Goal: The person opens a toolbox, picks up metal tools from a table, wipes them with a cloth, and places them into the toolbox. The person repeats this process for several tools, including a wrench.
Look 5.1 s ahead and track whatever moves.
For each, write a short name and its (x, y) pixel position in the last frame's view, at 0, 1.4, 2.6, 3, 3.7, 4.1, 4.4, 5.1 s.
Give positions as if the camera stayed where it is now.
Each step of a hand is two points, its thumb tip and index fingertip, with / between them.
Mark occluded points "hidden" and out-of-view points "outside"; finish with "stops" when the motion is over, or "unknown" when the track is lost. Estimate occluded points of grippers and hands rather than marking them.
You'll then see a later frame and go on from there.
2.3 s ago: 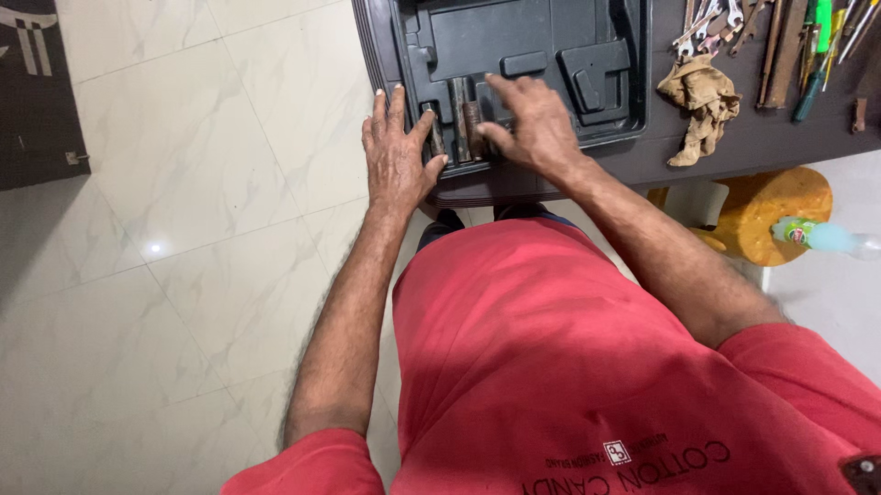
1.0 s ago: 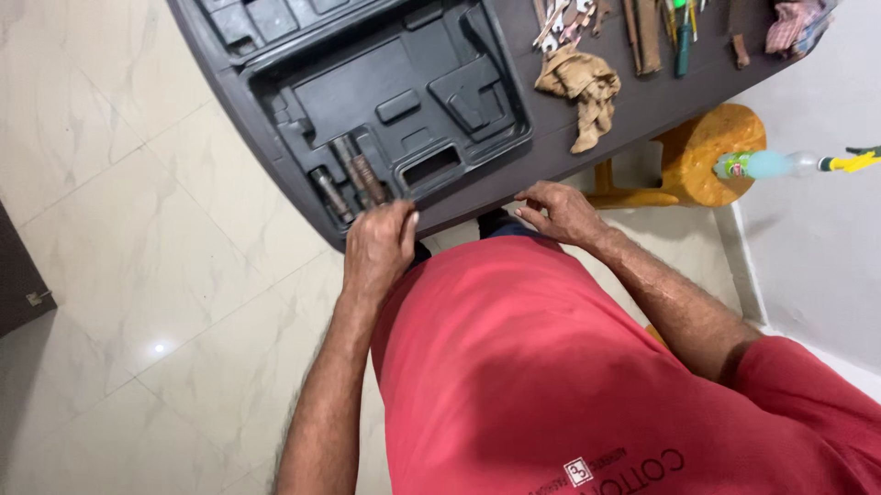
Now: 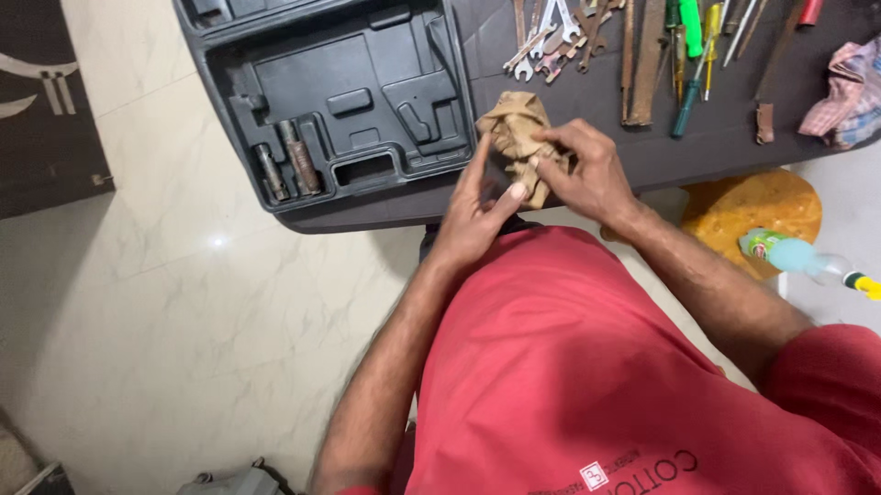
tan cloth rag: (523, 140) (579, 135) stops
short rusty pointed metal punch: hidden hidden (604, 14) (496, 209) (467, 155) (464, 108) (457, 95) (465, 104)
left hand: (519, 190)/(488, 139) (483, 178)/(488, 180) (480, 187)/(472, 179) (493, 215)/(492, 207) (474, 191)/(466, 194) (434, 193)/(428, 171) (385, 208)/(384, 186) (359, 207)/(359, 184)
right hand: (543, 164)/(541, 138) (576, 84)/(591, 49) (621, 12)/(615, 16) (515, 206)/(493, 193) (465, 175)/(478, 164) (468, 124)/(477, 119) (461, 111)/(474, 106) (469, 127)/(489, 124)

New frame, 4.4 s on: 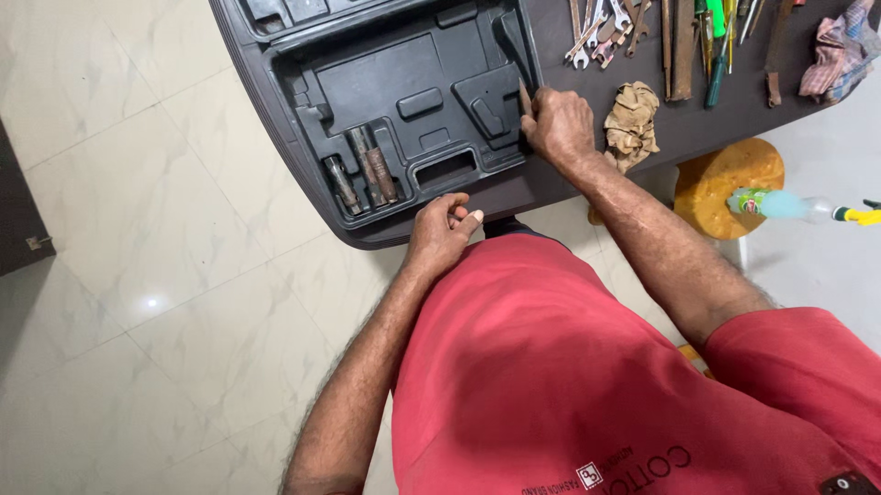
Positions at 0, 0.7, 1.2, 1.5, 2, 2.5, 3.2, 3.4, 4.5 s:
tan cloth rag: (632, 124) (632, 124) (632, 124) (632, 124) (632, 124) (632, 124) (632, 124) (633, 120) (550, 275)
short rusty pointed metal punch: (526, 102) (566, 106) stops
small thin open-ended wrench: (585, 37) (585, 37) (585, 37) (585, 37) (585, 37) (592, 47) (584, 165) (569, 175) (539, 293)
left hand: (478, 217)/(465, 197) (455, 219)/(440, 198) (460, 218)/(446, 199) (474, 217)/(456, 199) (529, 219)/(503, 209) (573, 209)/(543, 200) (581, 181)/(594, 190) (569, 196)/(585, 195) (543, 296)/(549, 311)
right hand: (527, 117)/(539, 111) (546, 129)/(565, 124) (534, 120)/(554, 101) (532, 133)/(559, 107) (606, 73)/(603, 58) (597, 35)/(581, 41) (613, 143)/(616, 107) (615, 153)/(618, 113) (561, 298)/(551, 295)

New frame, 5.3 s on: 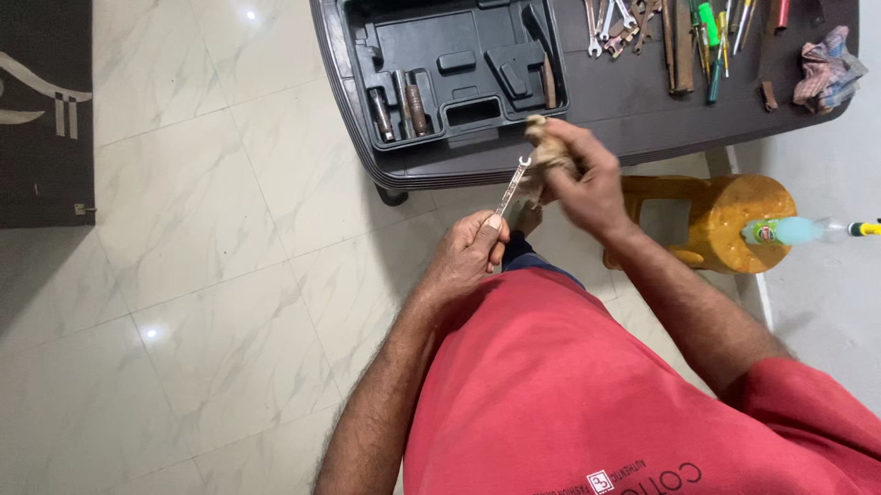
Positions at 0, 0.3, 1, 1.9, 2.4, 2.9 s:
tan cloth rag: (545, 158) (503, 188) (506, 212) (511, 229) (514, 228) (513, 191)
small thin open-ended wrench: (511, 191) hidden hidden (476, 208) (479, 207) (484, 198)
left hand: (495, 216)/(503, 244) (496, 231)/(506, 239) (485, 193)/(485, 182) (460, 189)/(460, 188) stops
right hand: (547, 166)/(542, 126) (523, 191)/(507, 160) (501, 213)/(492, 179) (507, 225)/(503, 200) (512, 224)/(506, 200) (510, 216)/(510, 203)

